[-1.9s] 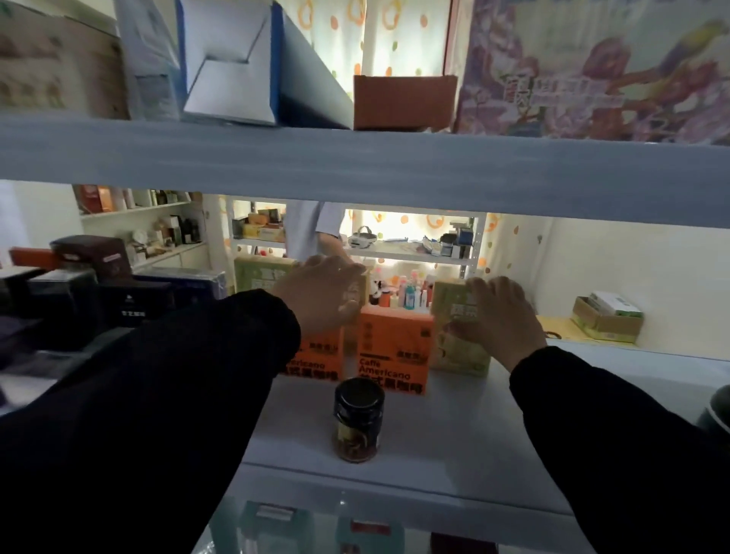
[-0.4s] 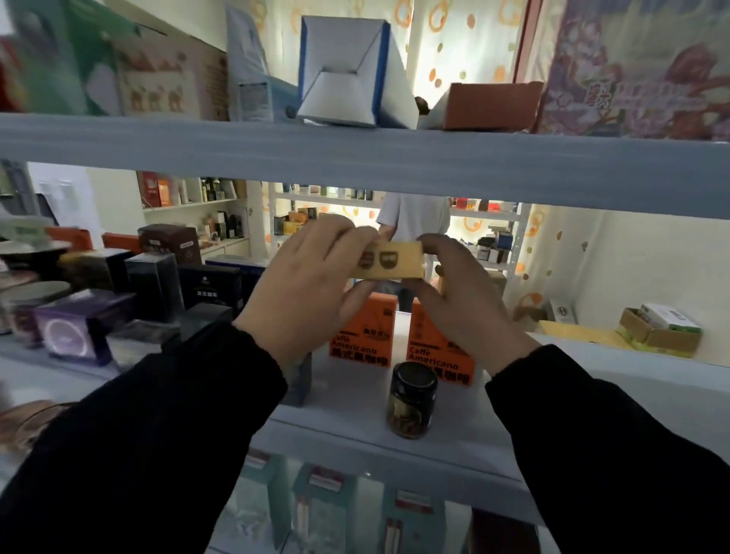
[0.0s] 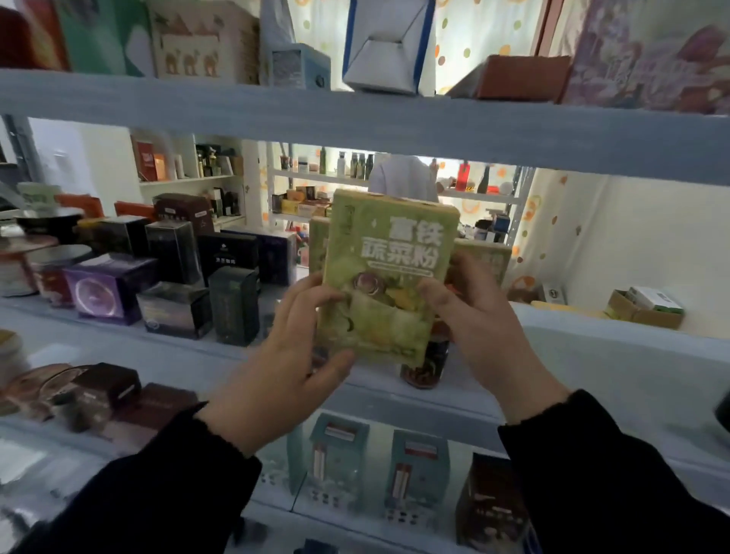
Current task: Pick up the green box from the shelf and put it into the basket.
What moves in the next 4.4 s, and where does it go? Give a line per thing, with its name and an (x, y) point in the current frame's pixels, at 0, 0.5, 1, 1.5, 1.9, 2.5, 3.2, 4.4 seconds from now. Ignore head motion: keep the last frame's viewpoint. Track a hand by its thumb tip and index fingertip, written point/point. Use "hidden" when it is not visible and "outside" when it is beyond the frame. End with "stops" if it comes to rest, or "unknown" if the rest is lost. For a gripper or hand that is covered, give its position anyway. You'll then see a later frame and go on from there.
green vegetable powder box: (386, 280) (417, 431) (480, 501) outside outside (305, 540) (412, 503) (436, 240)
left hand: (359, 351)/(353, 301) (436, 498)/(399, 417) (447, 526)/(436, 481) outside/(462, 525) (363, 546)/outside outside/(285, 541) outside/(363, 543) (373, 258)/(386, 203)
right hand: (418, 279)/(420, 253) (432, 435)/(412, 395) (549, 509)/(507, 485) outside/(490, 549) outside/(401, 532) outside/(326, 514) (420, 528)/(421, 477) (461, 258)/(453, 221)

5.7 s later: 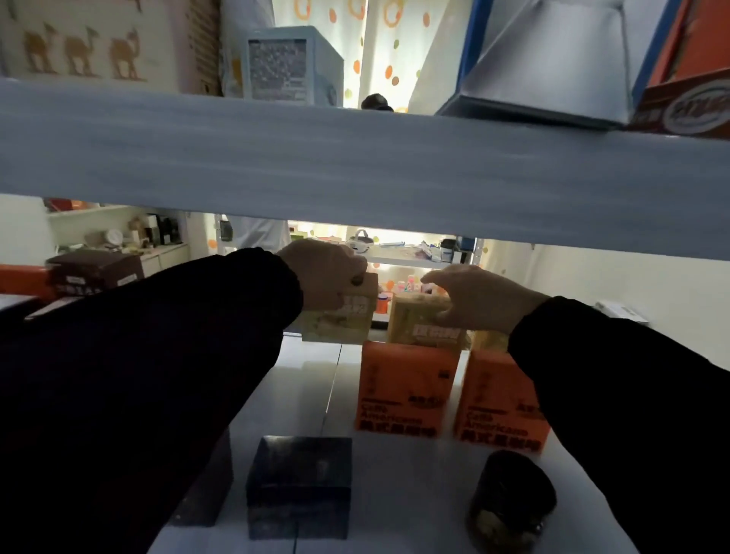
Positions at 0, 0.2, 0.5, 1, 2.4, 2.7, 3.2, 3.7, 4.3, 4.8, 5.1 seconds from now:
green vegetable powder box: (340, 308) (351, 286) (392, 332) (471, 551) outside outside outside outside outside outside outside
left hand: (343, 287)/(350, 268) (323, 297)/(337, 269) (360, 332)/(375, 303) outside/(435, 549) outside outside outside unknown
right hand: (432, 316)/(421, 277) (419, 320)/(410, 276) (404, 354)/(393, 283) outside/(520, 477) outside outside unknown

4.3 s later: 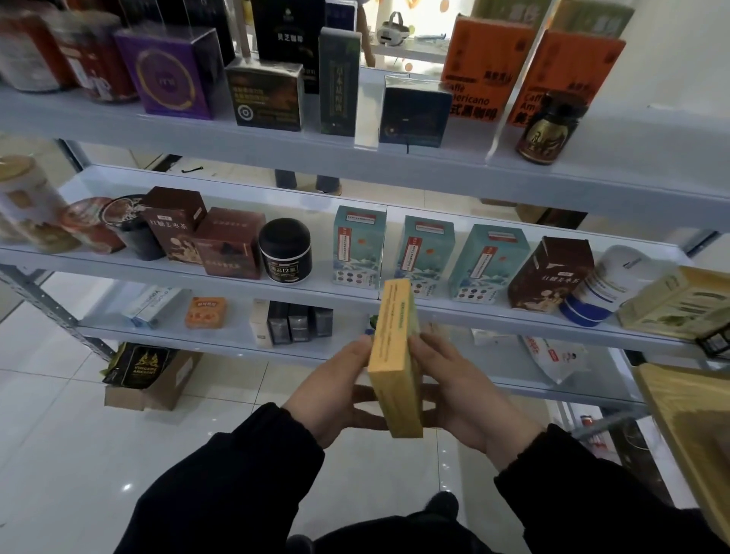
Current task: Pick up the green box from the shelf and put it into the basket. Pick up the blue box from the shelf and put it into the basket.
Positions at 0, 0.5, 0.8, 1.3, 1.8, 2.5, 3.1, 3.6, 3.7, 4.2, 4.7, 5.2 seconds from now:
green vegetable powder box: (396, 358) (392, 334) (403, 332) (476, 255) outside outside (408, 19) (406, 24) (411, 31) stops
blue dried blueberry box: (340, 14) (340, 14) (340, 14) (340, 14) (340, 14) (340, 14) (340, 14) outside outside outside outside (361, 106)
left hand: (375, 334)/(395, 338) (359, 352)/(377, 338) (373, 352)/(376, 332) (437, 278)/(438, 239) (526, 25)/outside outside (325, 3)/outside (312, 4)/outside outside outside (291, 5)/outside (249, 91)/(259, 108)
right hand: (406, 339)/(405, 325) (446, 328)/(423, 306) (453, 334)/(437, 307) (502, 270)/(503, 227) (601, 21)/outside outside outside (408, 20)/outside (406, 17)/outside outside outside (405, 102)/(381, 102)

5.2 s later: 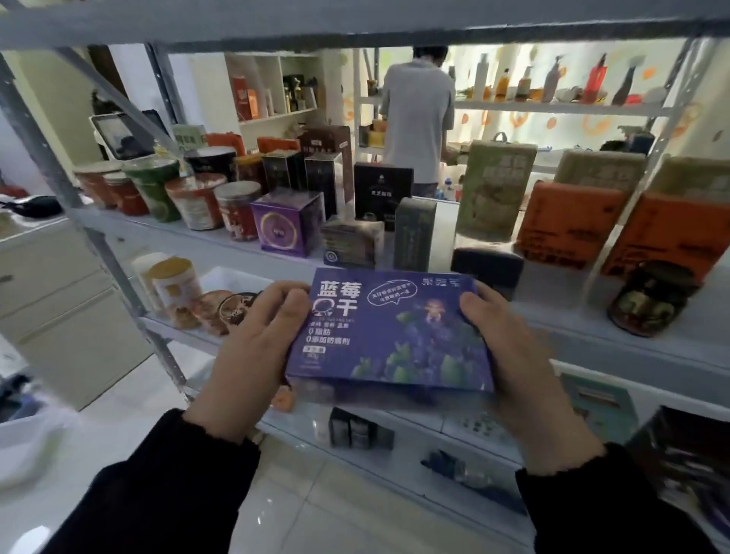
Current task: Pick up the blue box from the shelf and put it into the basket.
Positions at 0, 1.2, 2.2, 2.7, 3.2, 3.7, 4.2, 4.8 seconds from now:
blue dried blueberry box: (391, 334) (271, 381) (360, 387) (356, 364) (335, 389) (305, 406) (314, 418) (254, 280)
left hand: (312, 289)/(322, 294) (233, 335)/(265, 350) (307, 355)/(323, 366) (331, 379)/(335, 359) (283, 366)/(310, 375) (264, 386)/(281, 398) (280, 408)/(292, 404) (223, 317)/(176, 220)
right hand: (456, 294)/(437, 283) (307, 370)/(343, 360) (421, 360)/(397, 370) (370, 366)/(368, 360) (381, 374)/(382, 375) (354, 409)/(355, 389) (362, 424)/(370, 407) (329, 317)/(344, 220)

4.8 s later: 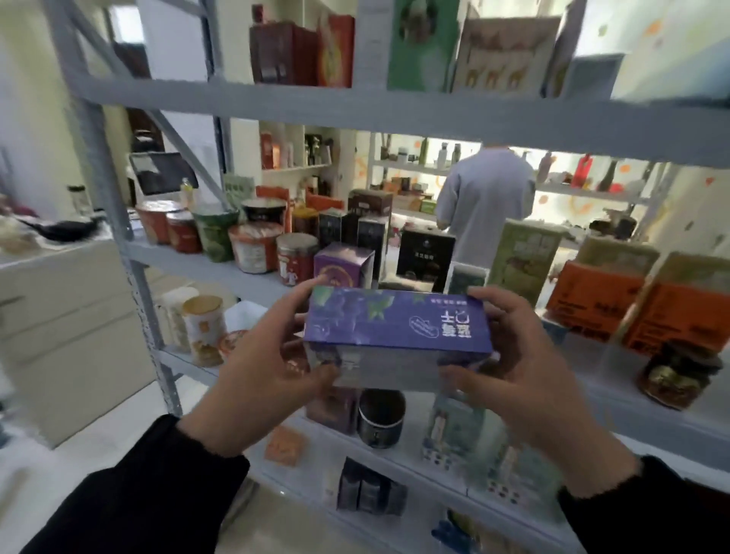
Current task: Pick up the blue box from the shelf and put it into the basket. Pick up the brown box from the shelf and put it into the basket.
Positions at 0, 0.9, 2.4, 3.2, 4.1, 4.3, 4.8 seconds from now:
blue dried blueberry box: (397, 337) (444, 206) (452, 238) stops
brown ginger tea box: (371, 206) hidden (370, 193) (375, 208) (291, 383) (264, 412) (238, 426)
left hand: (343, 364)/(337, 283) (398, 213)/(405, 164) (370, 200)/(377, 174) (366, 231)/(359, 163) (263, 383)/(270, 388) (230, 405)/(263, 413) (203, 424)/(225, 420)
right hand: (441, 372)/(470, 295) (461, 223)/(465, 186) (437, 212)/(437, 202) (381, 251)/(404, 185) (312, 383)/(317, 360) (276, 395)/(286, 401) (241, 432)/(273, 416)

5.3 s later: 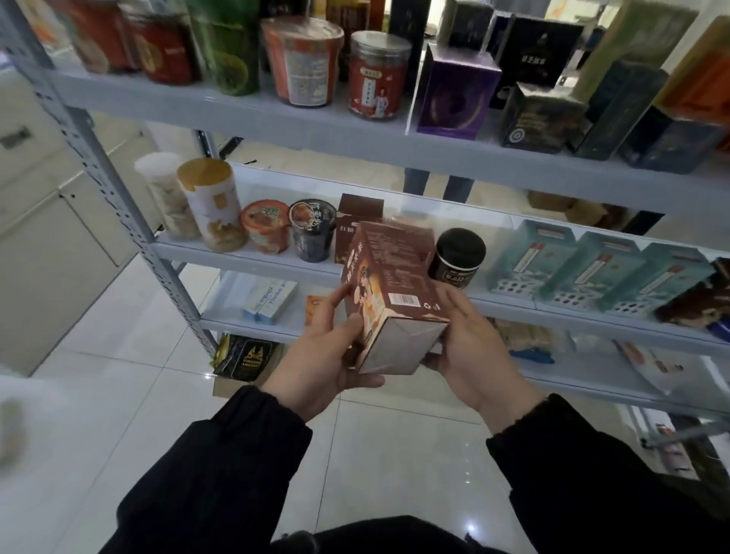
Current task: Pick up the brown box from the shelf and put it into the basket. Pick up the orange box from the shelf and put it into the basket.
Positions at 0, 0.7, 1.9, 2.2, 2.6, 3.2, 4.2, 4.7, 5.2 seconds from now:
brown ginger tea box: (394, 299) (405, 273) (558, 209) (695, 23) outside outside outside outside outside
left hand: (365, 308)/(360, 283) (355, 302)/(363, 268) (575, 240)/(510, 201) (595, 145)/(564, 44) (533, 4)/outside outside outside outside outside
right hand: (432, 287)/(416, 281) (426, 290)/(429, 253) (574, 219)/(553, 181) (718, 67)/outside outside outside outside outside outside

